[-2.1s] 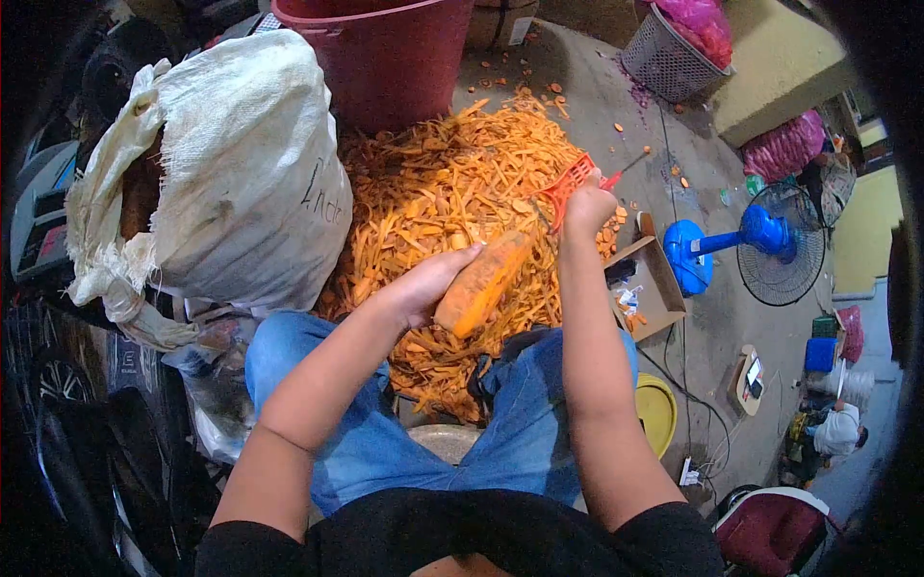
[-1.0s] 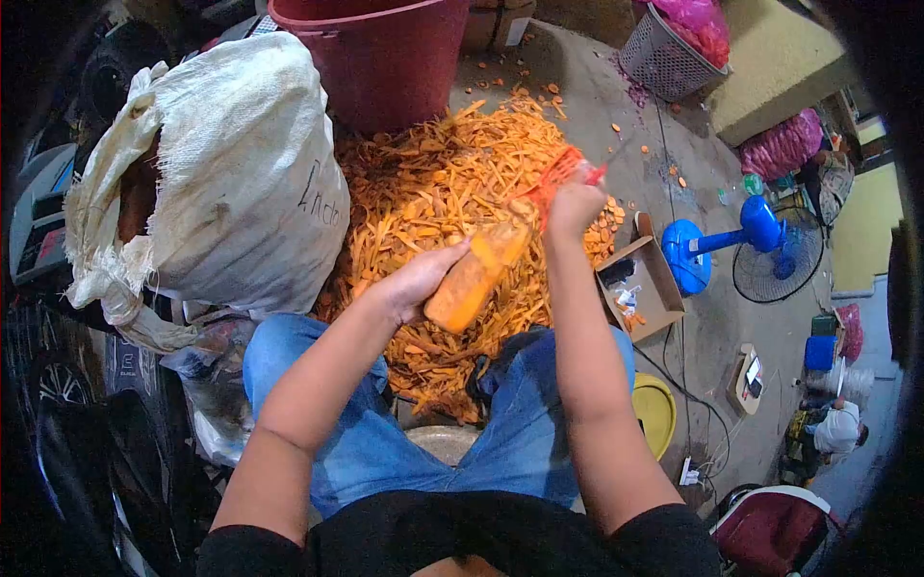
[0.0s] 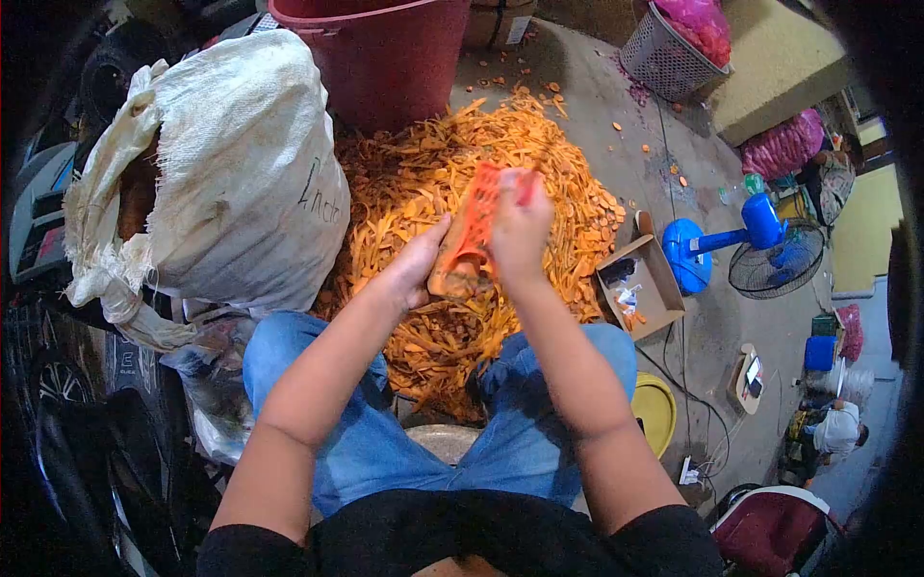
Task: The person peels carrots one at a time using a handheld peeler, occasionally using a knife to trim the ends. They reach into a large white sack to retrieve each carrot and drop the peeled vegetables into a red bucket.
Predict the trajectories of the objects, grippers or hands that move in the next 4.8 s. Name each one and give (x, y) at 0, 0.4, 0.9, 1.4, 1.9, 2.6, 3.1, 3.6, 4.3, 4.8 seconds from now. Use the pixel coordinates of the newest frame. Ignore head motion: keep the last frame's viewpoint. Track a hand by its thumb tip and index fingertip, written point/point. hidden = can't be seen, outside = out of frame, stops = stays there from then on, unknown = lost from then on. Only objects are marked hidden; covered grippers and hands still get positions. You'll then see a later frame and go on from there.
large carrot: (455, 254) (464, 264) (490, 300) (459, 278) (454, 267) (455, 258) (457, 256) (452, 265) (467, 284) (450, 271)
orange-red plastic peeler: (478, 219) (548, 182) (576, 183) (472, 217) (472, 222) (487, 212) (515, 197) (472, 223) (503, 198) (465, 229)
small red-handled knife: (530, 180) (608, 158) (618, 174) (520, 181) (527, 170) (550, 168) (582, 162) (524, 175) (551, 169) (514, 181)
left hand: (453, 216)/(481, 230) (461, 227)/(487, 252) (490, 254)/(508, 273) (452, 223)/(477, 237) (452, 217)/(482, 228) (454, 217)/(485, 233) (453, 222)/(485, 244) (445, 215)/(477, 228) (465, 238)/(488, 259) (445, 218)/(475, 226)
right hand: (514, 173)/(504, 182) (580, 153)/(563, 164) (600, 167)/(589, 180) (506, 172)/(502, 182) (502, 172)/(491, 184) (521, 171)/(513, 178) (549, 161)/(536, 173) (500, 178)/(492, 192) (541, 155)/(535, 168) (494, 181)/(492, 196)

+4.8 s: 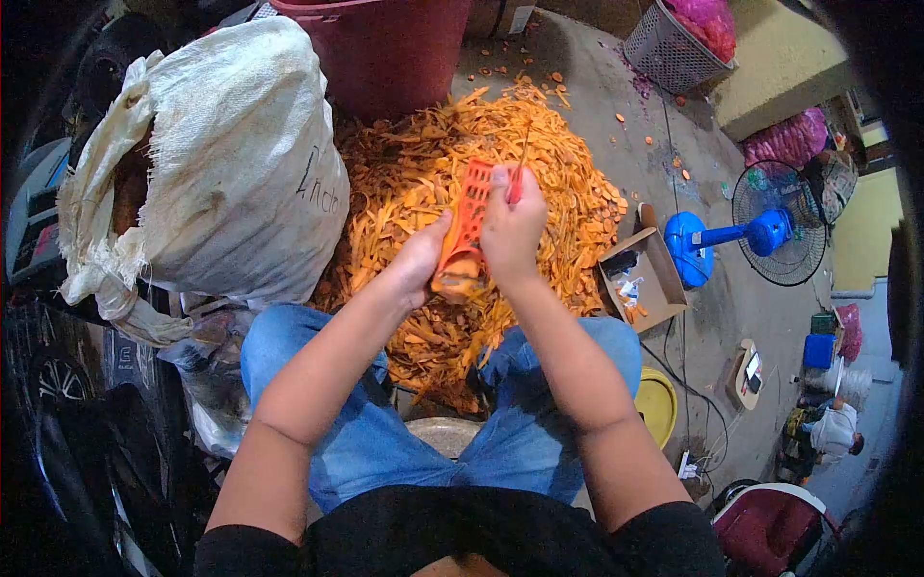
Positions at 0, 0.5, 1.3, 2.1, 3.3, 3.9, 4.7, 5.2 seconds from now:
large carrot: (453, 263) (483, 297) (486, 286) (479, 270) (457, 257) (449, 265) (484, 272) (476, 269)
orange-red plastic peeler: (469, 219) (592, 177) (570, 171) (577, 173) (487, 199) (472, 208) (573, 168) (564, 167)
small red-handled knife: (520, 170) (638, 167) (610, 163) (634, 156) (544, 160) (523, 167) (629, 154) (614, 154)
left hand: (448, 207)/(479, 216) (485, 254)/(504, 269) (485, 246)/(507, 269) (479, 239)/(499, 268) (455, 214)/(486, 240) (444, 209)/(473, 224) (474, 235)/(498, 259) (470, 231)/(488, 253)
right hand: (499, 170)/(497, 185) (614, 164)/(606, 175) (598, 155)/(589, 165) (606, 153)/(596, 161) (524, 153)/(519, 166) (501, 157)/(496, 168) (597, 145)/(587, 153) (597, 146)/(588, 154)

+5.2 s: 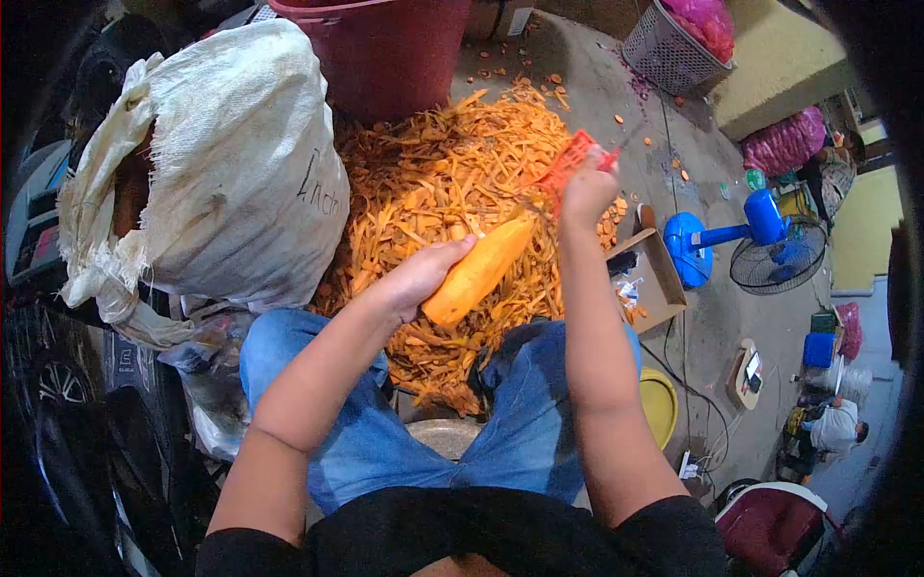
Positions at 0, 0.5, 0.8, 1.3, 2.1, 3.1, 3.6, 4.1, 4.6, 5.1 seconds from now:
large carrot: (478, 271) (446, 265) (466, 258) (480, 285) (466, 257) (435, 216) (436, 216) (428, 223) (429, 209) (476, 222)
orange-red plastic peeler: (564, 169) (462, 217) (570, 169) (582, 165) (558, 176) (483, 260) (489, 245) (469, 268) (480, 283) (512, 248)
small red-handled knife: (614, 156) (506, 182) (636, 152) (625, 160) (624, 154) (458, 220) (479, 199) (462, 220) (492, 212) (547, 175)
left hand: (471, 234)/(489, 255) (443, 209)/(473, 222) (464, 222)/(487, 243) (479, 238)/(504, 267) (462, 225)/(492, 249) (454, 236)/(455, 209) (454, 257)/(449, 209) (427, 205)/(442, 195) (428, 197)/(415, 176) (459, 248)/(453, 210)
right hand: (597, 148)/(588, 156) (492, 174)/(491, 177) (605, 146)/(590, 154) (610, 148)/(604, 154) (591, 149)/(576, 154) (486, 231)/(495, 223) (489, 207)/(504, 204) (456, 239)/(464, 238) (468, 231)/(462, 231) (518, 189)/(503, 192)

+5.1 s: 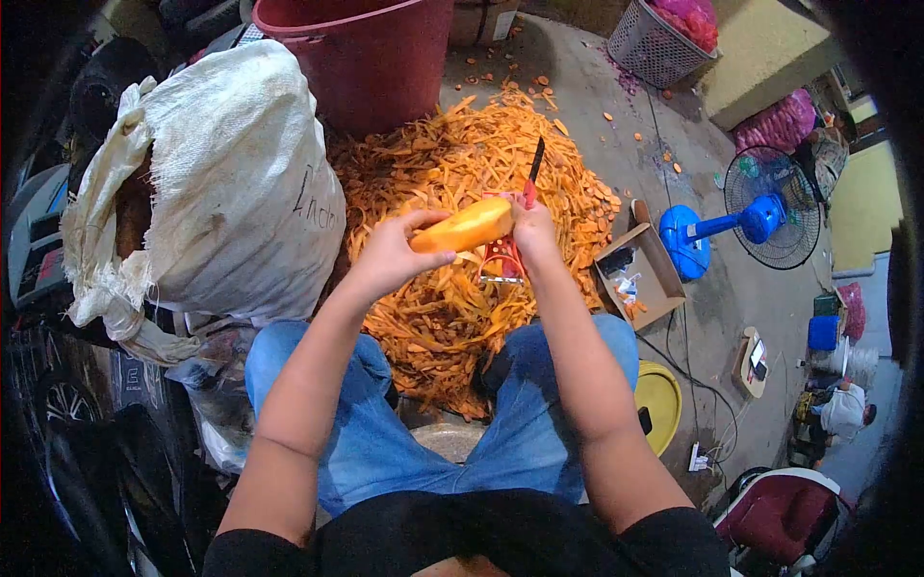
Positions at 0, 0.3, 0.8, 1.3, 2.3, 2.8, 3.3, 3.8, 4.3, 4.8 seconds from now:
large carrot: (465, 228) (462, 222) (437, 201) (444, 208) (433, 202) (440, 212) (438, 221) (443, 208) (438, 209) (416, 213)
orange-red plastic peeler: (502, 251) (491, 256) (472, 261) (484, 261) (475, 272) (479, 264) (501, 255) (473, 266) (474, 267) (448, 293)
small red-handled knife: (533, 177) (522, 181) (455, 219) (468, 218) (450, 229) (459, 224) (503, 208) (471, 208) (478, 212) (444, 259)
left hand: (450, 254)/(442, 217) (462, 260)/(441, 221) (451, 234)/(441, 226) (458, 240)/(445, 230) (450, 236)/(437, 208) (451, 248)/(437, 223) (445, 256)/(432, 214) (441, 234)/(434, 194) (440, 238)/(431, 198) (373, 193)/(414, 184)
right hand: (505, 193)/(491, 197) (498, 196)/(491, 202) (478, 233)/(486, 223) (492, 224)/(499, 223) (472, 236)/(482, 229) (484, 226)/(495, 226) (506, 216)/(512, 212) (480, 231)/(486, 225) (480, 231)/(482, 230) (437, 259)/(440, 267)

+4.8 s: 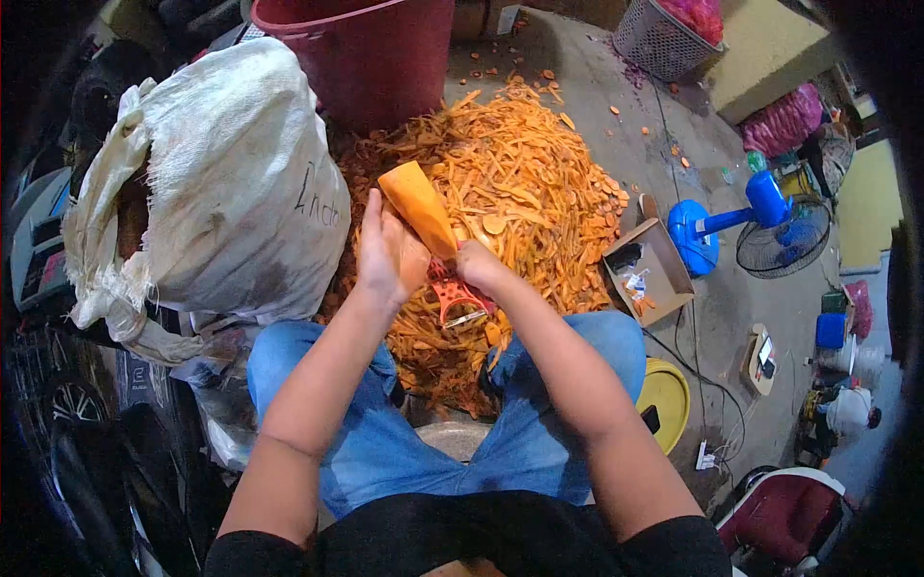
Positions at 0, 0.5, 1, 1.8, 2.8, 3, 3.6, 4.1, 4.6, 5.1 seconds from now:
large carrot: (419, 209) (463, 233) (455, 234) (465, 251) (470, 270) (466, 257) (449, 241) (455, 240) (476, 282) (457, 265)
orange-red plastic peeler: (453, 290) (507, 239) (511, 206) (484, 227) (564, 190) (545, 197) (533, 196) (525, 200) (544, 190) (482, 224)
small red-handled knife: (449, 255) (540, 164) (565, 162) (527, 196) (640, 183) (626, 180) (603, 166) (593, 169) (607, 164) (541, 179)
left hand: (374, 189)/(416, 180) (430, 215)/(457, 221) (438, 208)/(471, 231) (453, 232)/(489, 253) (452, 224)/(486, 247) (450, 224)/(482, 242) (438, 210)/(469, 228) (442, 212)/(475, 227) (474, 251)/(500, 272) (446, 224)/(478, 239)
right hand: (441, 256)/(445, 264) (508, 189)/(501, 195) (533, 166)/(519, 184) (514, 184)/(514, 200) (604, 165)/(584, 174) (587, 166)/(567, 175) (572, 161)/(559, 169) (562, 165)/(548, 185) (576, 163)/(564, 176) (520, 178)/(515, 190)

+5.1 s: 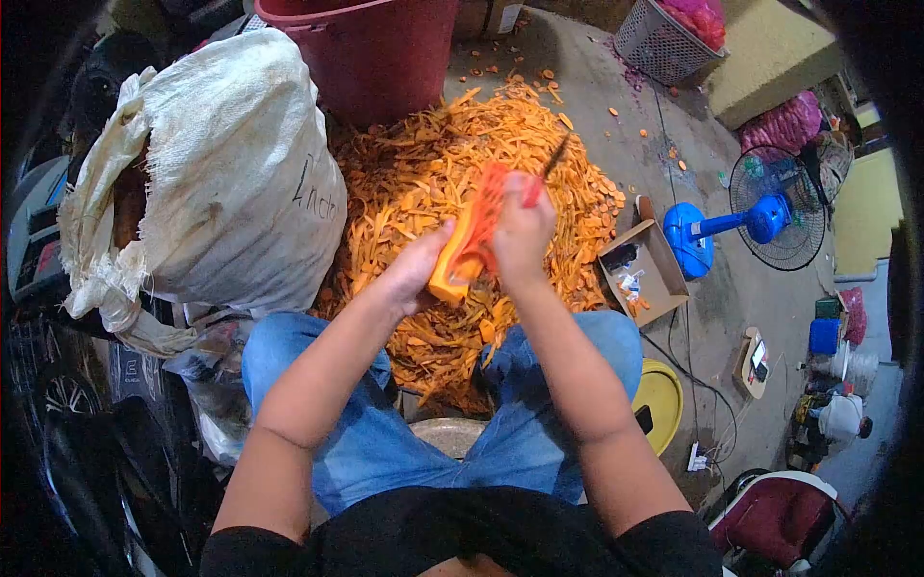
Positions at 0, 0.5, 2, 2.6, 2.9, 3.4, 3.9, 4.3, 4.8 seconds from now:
large carrot: (455, 260) (450, 268) (448, 261) (453, 224) (436, 204) (464, 249) (339, 5) hidden hidden
orange-red plastic peeler: (481, 219) (471, 226) (472, 223) (537, 191) (487, 245) (508, 258) (515, 223) (514, 227) (503, 235)
small red-handled knife: (541, 176) (533, 181) (532, 172) (586, 151) (489, 196) (491, 217) (523, 170) (520, 173) (501, 181)
left hand: (445, 219)/(476, 234) (446, 221)/(476, 233) (444, 221)/(475, 241) (464, 242)/(448, 224) (442, 224)/(425, 196) (467, 278)/(466, 229) (319, 1)/outside (139, 143)/(138, 129) (182, 210)/(187, 210)
right hand: (521, 175)/(514, 186) (507, 180)/(500, 194) (506, 174)/(500, 186) (565, 151)/(559, 166) (495, 215)/(496, 213) (500, 220)/(505, 217) (524, 194)/(528, 196) (520, 193)/(523, 195) (506, 199)/(512, 204)

